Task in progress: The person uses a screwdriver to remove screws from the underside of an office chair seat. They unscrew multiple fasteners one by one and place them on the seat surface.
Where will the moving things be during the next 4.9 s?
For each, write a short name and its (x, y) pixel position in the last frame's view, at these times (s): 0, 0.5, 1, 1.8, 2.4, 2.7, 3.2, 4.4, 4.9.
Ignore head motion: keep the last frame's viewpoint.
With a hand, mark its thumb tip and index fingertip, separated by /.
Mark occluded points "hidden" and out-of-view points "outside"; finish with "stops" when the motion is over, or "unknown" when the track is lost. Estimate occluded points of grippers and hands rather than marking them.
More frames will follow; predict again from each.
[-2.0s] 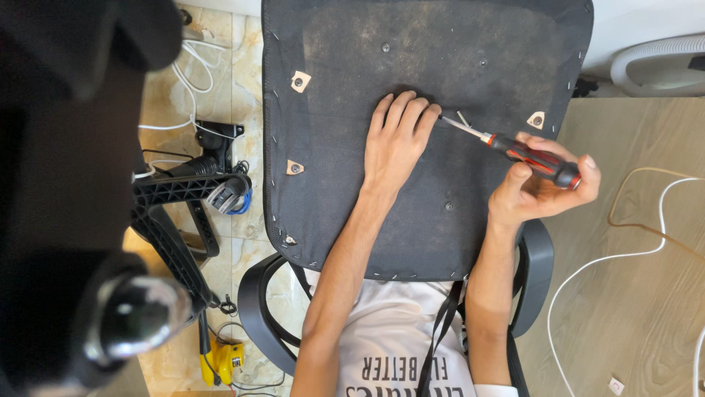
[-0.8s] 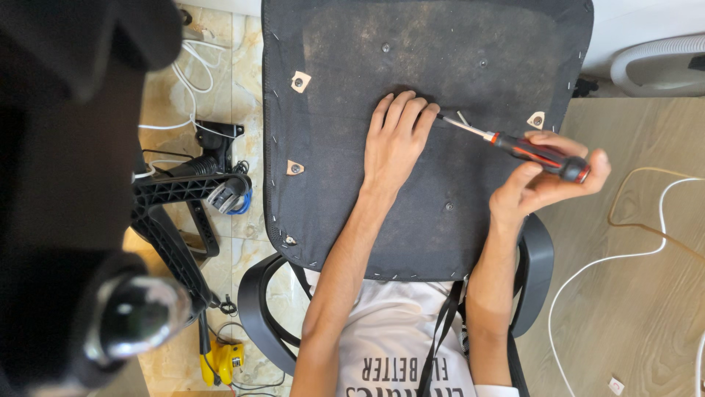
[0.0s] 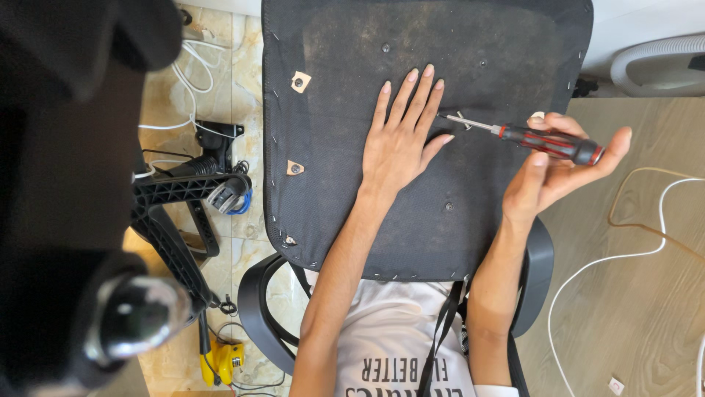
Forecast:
red and black screwdriver: (531, 138) (527, 141) (527, 144) (529, 136) (529, 135) (529, 138) (527, 135) (540, 145) (549, 141)
small black screw: (442, 115) (440, 118) (441, 115) (443, 111) (442, 109) (443, 112) (443, 107) (435, 118) (423, 116)
right hand: (543, 151)/(617, 139) (537, 151)/(607, 141) (549, 158)/(612, 139) (550, 150)/(618, 135) (549, 146)/(604, 132) (546, 148)/(608, 135) (542, 145)/(605, 130) (574, 158)/(635, 153) (582, 156)/(643, 152)

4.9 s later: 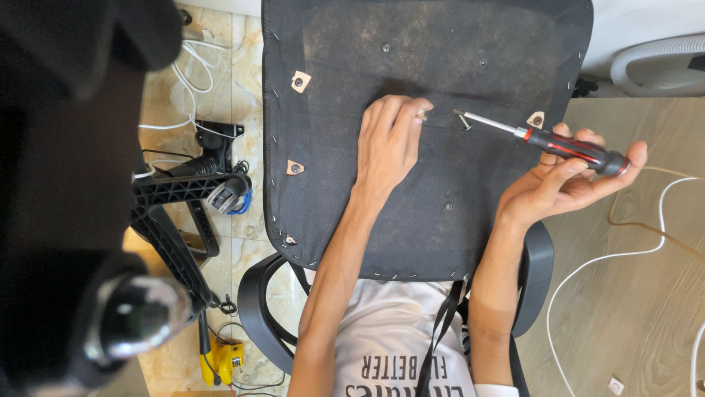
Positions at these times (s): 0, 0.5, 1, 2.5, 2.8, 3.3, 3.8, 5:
red and black screwdriver: (549, 141) (544, 139) (542, 138) (516, 151) (511, 146) (514, 141) (509, 148) (526, 130)
small black screw: (423, 116) (427, 115) (430, 114) (436, 115) stops
left hand: (421, 113)/(424, 102) (410, 116)/(413, 114) (430, 119)/(434, 106) stops
right hand: (582, 156)/(643, 152) (579, 153)/(639, 146) (576, 152)/(634, 144) (526, 169)/(601, 170) (517, 158)/(596, 155) (517, 152)/(604, 145) (509, 159)/(590, 159) (539, 144)/(621, 138)

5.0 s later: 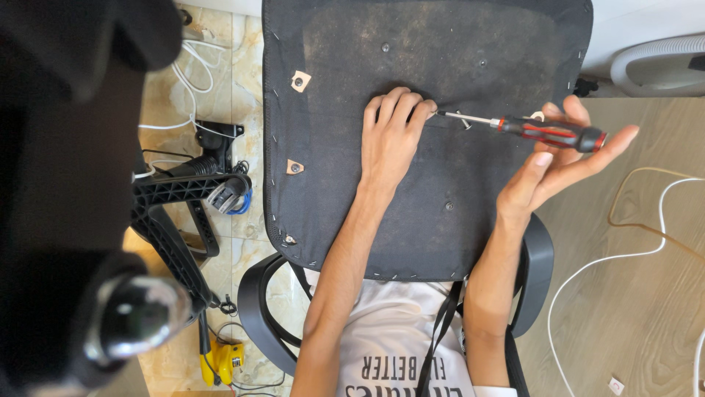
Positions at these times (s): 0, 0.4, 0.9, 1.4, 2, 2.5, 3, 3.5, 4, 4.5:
red and black screwdriver: (527, 129) (524, 138) (525, 136) (520, 144) (520, 142) (524, 140) (526, 137) (524, 143) (522, 137) (525, 135)
right hand: (539, 143)/(622, 136) (532, 154)/(613, 140) (550, 152)/(611, 140) (539, 157)/(607, 145) (535, 158)/(605, 146) (546, 158)/(616, 140) (538, 146)/(614, 135) (551, 160)/(615, 136) (543, 151)/(613, 134) (548, 151)/(614, 135)

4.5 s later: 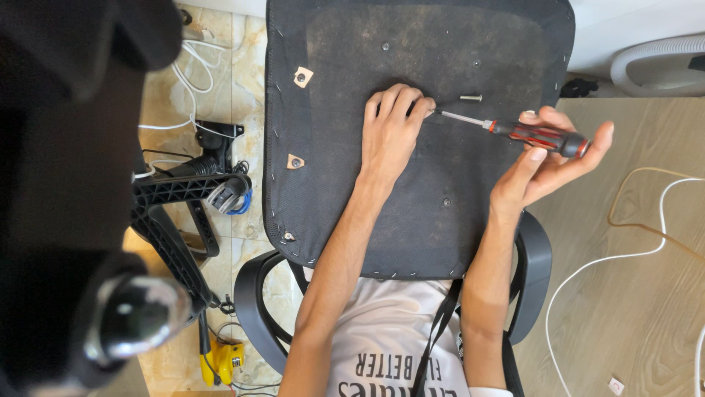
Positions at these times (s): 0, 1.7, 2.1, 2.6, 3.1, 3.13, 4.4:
left hand: (427, 110)/(430, 104) (425, 111)/(431, 102) (431, 110)/(431, 101) (440, 126)/(433, 86) (447, 132)/(423, 77) (447, 132)/(423, 77) (447, 133)/(430, 81)
right hand: (540, 146)/(603, 131) (533, 151)/(613, 141) (533, 152)/(612, 143) (527, 145)/(606, 136) (529, 149)/(609, 142) (528, 149)/(610, 142) (539, 151)/(604, 134)

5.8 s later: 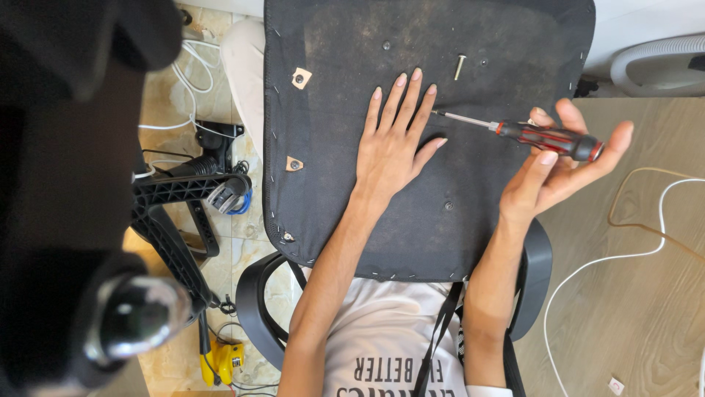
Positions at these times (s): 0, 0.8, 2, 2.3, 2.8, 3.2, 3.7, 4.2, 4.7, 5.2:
red and black screwdriver: (527, 133) (528, 133) (521, 140) (523, 135) (508, 139) (514, 135) (517, 134) (520, 135) stops
right hand: (550, 150)/(622, 133) (546, 147)/(619, 133) (539, 156)/(605, 138) (546, 153)/(613, 138) (507, 151)/(584, 133) (530, 155)/(599, 137) (534, 148)/(607, 128) (541, 152)/(609, 132) (535, 147)/(604, 124) (539, 143)/(611, 123)

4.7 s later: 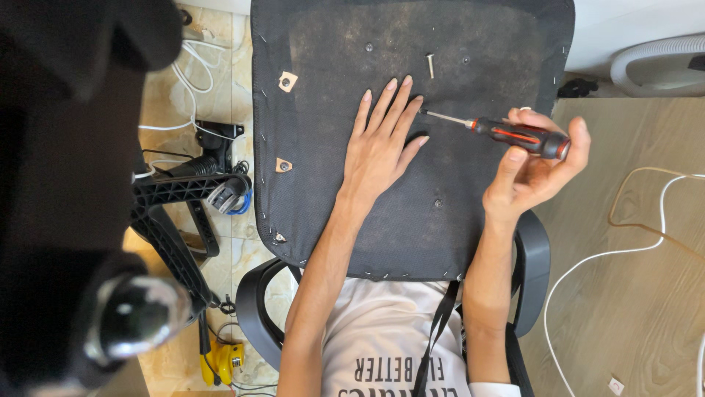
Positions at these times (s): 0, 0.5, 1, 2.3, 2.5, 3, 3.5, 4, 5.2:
left hand: (427, 137)/(417, 100) (424, 135)/(418, 103) (423, 135)/(416, 103) (421, 135)/(422, 104) (421, 136)/(422, 103) (420, 137)/(422, 101) (420, 135)/(427, 104) (425, 138)/(429, 105) (420, 138)/(420, 122)

